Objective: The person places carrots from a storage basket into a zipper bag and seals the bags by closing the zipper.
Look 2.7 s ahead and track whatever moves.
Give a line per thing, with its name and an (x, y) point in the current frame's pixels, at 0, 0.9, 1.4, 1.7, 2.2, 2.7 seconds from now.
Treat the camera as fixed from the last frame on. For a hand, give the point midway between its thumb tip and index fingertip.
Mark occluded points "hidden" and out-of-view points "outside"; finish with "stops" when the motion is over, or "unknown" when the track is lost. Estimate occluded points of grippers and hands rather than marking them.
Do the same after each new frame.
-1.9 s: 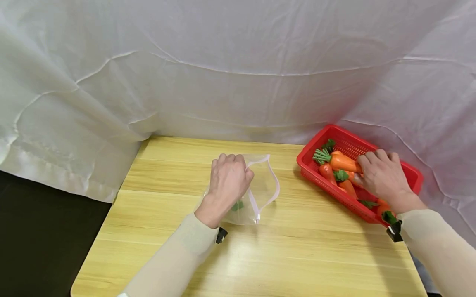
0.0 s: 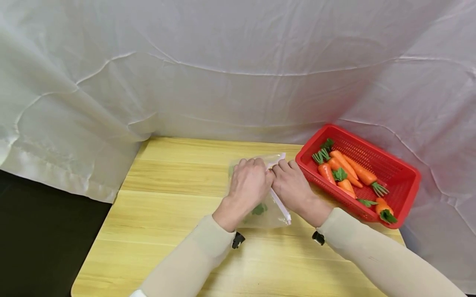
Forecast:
left hand: (266, 174) (254, 168) (251, 176) stops
right hand: (274, 178) (291, 176) (286, 173) (288, 170) (285, 174) (315, 169)

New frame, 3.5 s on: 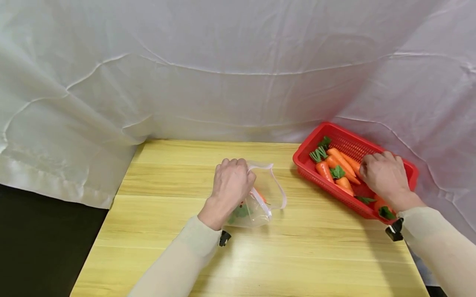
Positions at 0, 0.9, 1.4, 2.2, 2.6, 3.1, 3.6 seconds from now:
orange carrot with green stalks: (354, 165) (354, 165) (354, 165) (354, 165) (353, 163) (355, 160) (358, 153)
right hand: (366, 168) (388, 181) (377, 168) (366, 166) (366, 172) (369, 169) (374, 161)

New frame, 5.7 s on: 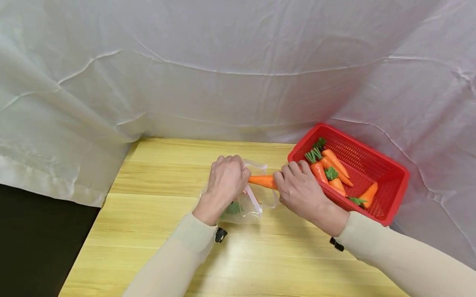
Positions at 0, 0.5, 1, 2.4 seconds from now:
orange carrot with green stalks: (268, 181) (257, 179) (255, 184) (238, 198)
right hand: (284, 181) (269, 182) (264, 187) (282, 176)

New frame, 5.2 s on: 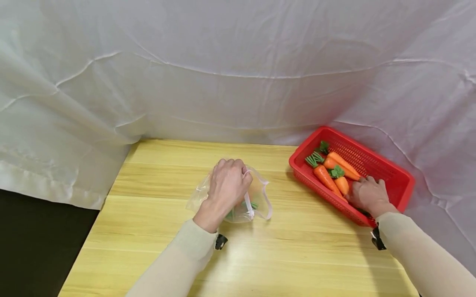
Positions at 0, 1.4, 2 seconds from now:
light orange carrot with green leaves: (343, 186) (350, 166) (346, 162)
right hand: (352, 195) (362, 171) (359, 169)

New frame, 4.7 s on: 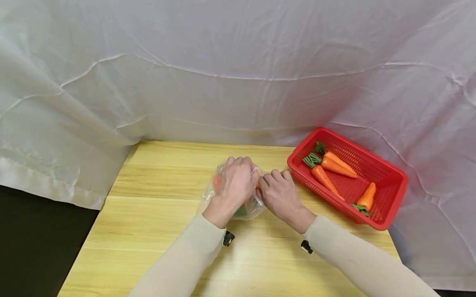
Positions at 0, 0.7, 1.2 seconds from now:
left hand: (254, 172) (250, 168) (246, 165)
right hand: (261, 184) (262, 182) (272, 184)

